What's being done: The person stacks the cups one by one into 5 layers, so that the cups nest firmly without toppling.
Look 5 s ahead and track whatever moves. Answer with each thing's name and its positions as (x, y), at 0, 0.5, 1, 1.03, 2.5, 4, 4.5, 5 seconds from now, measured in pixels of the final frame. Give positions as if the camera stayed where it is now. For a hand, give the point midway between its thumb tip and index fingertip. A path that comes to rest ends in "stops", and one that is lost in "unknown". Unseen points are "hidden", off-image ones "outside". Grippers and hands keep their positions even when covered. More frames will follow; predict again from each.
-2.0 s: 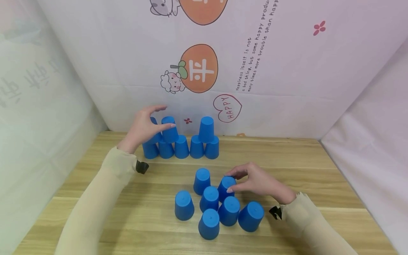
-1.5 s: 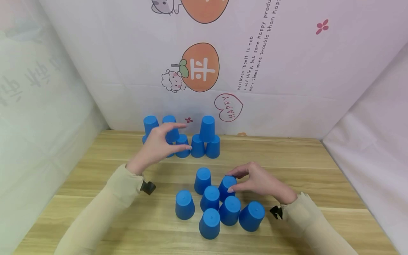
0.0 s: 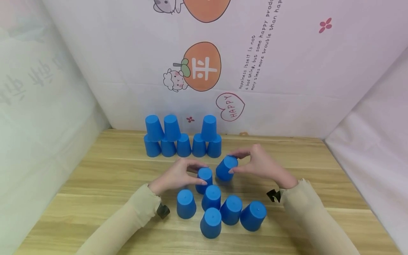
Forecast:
blue plastic cup: (226, 169) (213, 141) (203, 114) (202, 114) (191, 128) stops
blue plastic cup: (205, 180) (205, 180) (205, 180) (205, 180) (205, 180) (204, 179) (198, 171) (180, 133)
left hand: (211, 174) (211, 174) (211, 175) (211, 175) (211, 175) (211, 174) (204, 163) (181, 126)
right hand: (232, 163) (222, 136) (213, 109) (212, 107) (193, 121) (222, 157) (219, 186) (216, 194)

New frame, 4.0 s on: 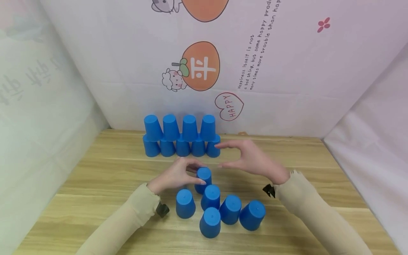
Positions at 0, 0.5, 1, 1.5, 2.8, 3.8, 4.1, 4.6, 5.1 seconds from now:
blue plastic cup: (203, 179) (197, 171) (178, 133) (161, 108) (157, 107) stops
blue plastic cup: (210, 197) (210, 197) (210, 197) (210, 197) (211, 197) (217, 174) (216, 160) (214, 141) (208, 114)
left hand: (210, 174) (203, 163) (180, 126) (161, 98) (156, 95) (191, 163) (190, 178) (188, 192) (191, 196)
right hand: (221, 157) (218, 186) (215, 194) (215, 193) (216, 192) (226, 168) (225, 155) (223, 134) (216, 106)

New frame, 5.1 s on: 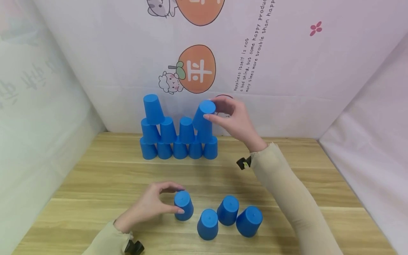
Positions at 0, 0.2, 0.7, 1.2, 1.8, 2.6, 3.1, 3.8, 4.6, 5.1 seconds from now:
blue plastic cup: (204, 116) (201, 106) (196, 107) stops
blue plastic cup: (184, 205) (183, 205) (183, 205) (183, 204) (183, 204) (183, 204) (179, 175) (174, 124) (164, 81) (170, 100)
left hand: (188, 198) (187, 199) (187, 199) (187, 199) (187, 199) (187, 199) (181, 171) (173, 116) (164, 71) (172, 90)
right hand: (212, 107) (208, 96) (200, 96) (199, 99) (210, 108) (224, 169) (231, 201) stops

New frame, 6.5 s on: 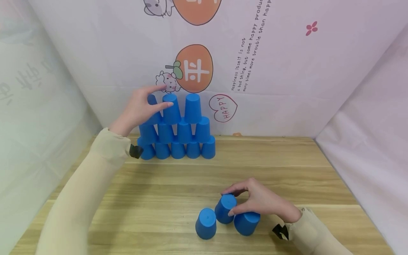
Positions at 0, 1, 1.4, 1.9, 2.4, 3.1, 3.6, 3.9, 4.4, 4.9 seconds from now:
blue plastic cup: (226, 208) (225, 168) (223, 143) (210, 102) (196, 75) (179, 83) stops
left hand: (173, 95) (201, 166) (210, 197) (216, 216) (214, 220) (214, 220) unknown
right hand: (229, 202) (232, 162) (230, 137) (218, 88) (199, 60) (179, 67) (178, 67) (186, 65) (215, 79) (246, 116)

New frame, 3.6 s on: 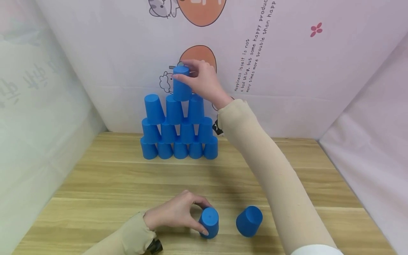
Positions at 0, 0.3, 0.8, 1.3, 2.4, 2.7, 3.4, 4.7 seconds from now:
blue plastic cup: (209, 222) (209, 222) (209, 223) (209, 223) (172, 139) (153, 104) (153, 72) (160, 83)
blue plastic cup: (249, 221) (249, 221) (249, 221) (249, 221) (249, 221) (249, 221) (249, 221) (235, 186)
right hand: (182, 68) (190, 66) (219, 80) (250, 117) (255, 216) (254, 220) (252, 220) (238, 186)

